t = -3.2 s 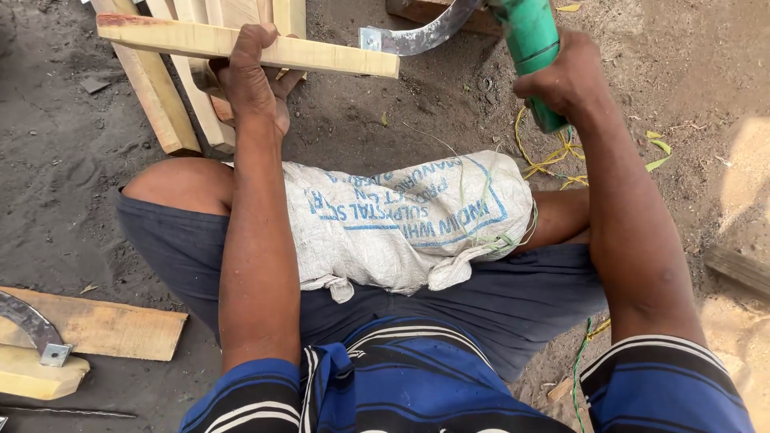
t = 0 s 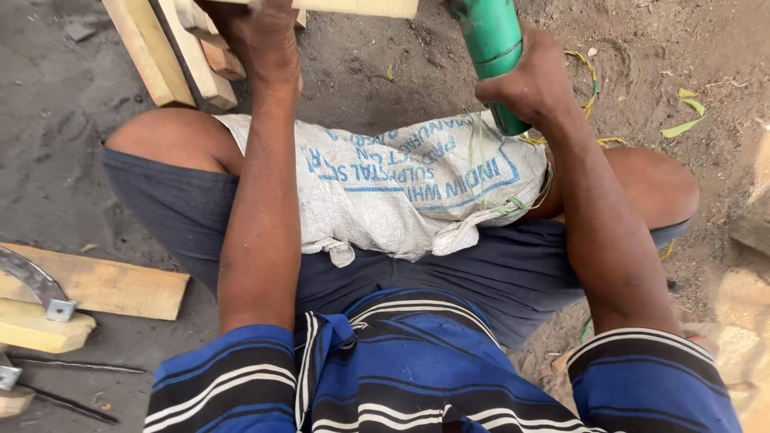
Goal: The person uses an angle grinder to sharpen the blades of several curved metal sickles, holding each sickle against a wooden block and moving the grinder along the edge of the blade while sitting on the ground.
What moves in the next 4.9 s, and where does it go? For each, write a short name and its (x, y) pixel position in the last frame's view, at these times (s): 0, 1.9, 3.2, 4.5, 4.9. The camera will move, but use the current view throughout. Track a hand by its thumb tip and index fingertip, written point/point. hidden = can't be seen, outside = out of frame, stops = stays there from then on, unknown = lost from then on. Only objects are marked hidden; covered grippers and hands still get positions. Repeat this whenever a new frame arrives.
green angle grinder: (493, 38) (557, 35) outside outside (501, 0)
curved sickle blade on pale wooden base: (325, 6) outside outside (385, 88) (388, 101)
left hand: outside outside outside (398, 88)/(397, 66) (404, 105)/(382, 65)
right hand: (486, 88)/(499, 50) (540, 62)/(565, 26) (620, 56)/(640, 23) (516, 63)/(532, 14) (503, 69)/(518, 13)

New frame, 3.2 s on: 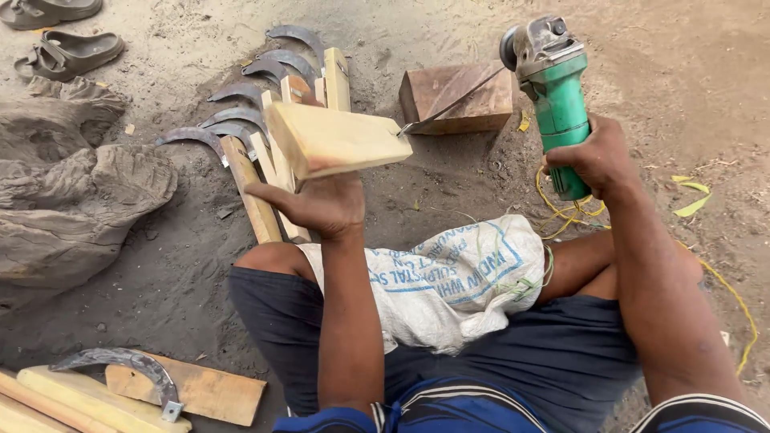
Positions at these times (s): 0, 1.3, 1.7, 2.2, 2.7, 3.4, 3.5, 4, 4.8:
green angle grinder: (556, 99) (473, 136) (462, 146) (467, 154) (466, 154) (450, 161) (444, 168) (502, 138) (502, 152)
curved sickle blade on pale wooden base: (337, 140) (394, 215) (396, 222) (403, 238) (406, 247) stops
left hand: (256, 192)/(290, 120) (397, 212)/(403, 200) (401, 222)/(392, 202) (408, 238)/(406, 218) (415, 255)/(398, 232) (417, 261)/(395, 236) (418, 259)/(394, 234) (409, 245)/(413, 232) (402, 242)/(410, 227)
right hand: (551, 157)/(559, 134) (486, 179)/(489, 147) (478, 184)/(478, 149) (482, 190)/(487, 157) (479, 194)/(485, 162) (477, 187)/(475, 149) (477, 194)/(476, 160) (501, 159)/(515, 128) (504, 175)/(511, 145)

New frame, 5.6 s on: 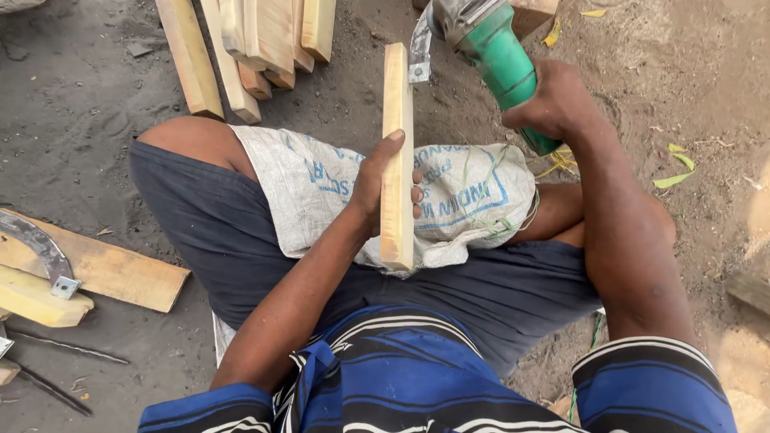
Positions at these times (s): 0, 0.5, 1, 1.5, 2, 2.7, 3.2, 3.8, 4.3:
green angle grinder: (500, 60) (496, 53) (523, 27) (557, 14) (600, 20) (506, 45) (509, 39) (549, 5) (637, 1)
curved sickle blade on pale wooden base: (398, 152) (401, 159) (406, 169) (407, 163) (354, 48) (292, 7) (295, 7) (296, 9) outside
left hand: (396, 134)/(416, 153) (397, 135)/(419, 160) (397, 142)/(420, 165) (397, 135)/(424, 156) (446, 162)/(414, 67) outside outside outside outside
right hand: (511, 129)/(517, 87) (500, 116)/(513, 67) (510, 90)/(540, 60) (539, 81)/(573, 52) (566, 69)/(581, 48) (504, 111)/(520, 83) (503, 97)/(520, 68) (540, 65)/(572, 25) (599, 63)/(611, 40)

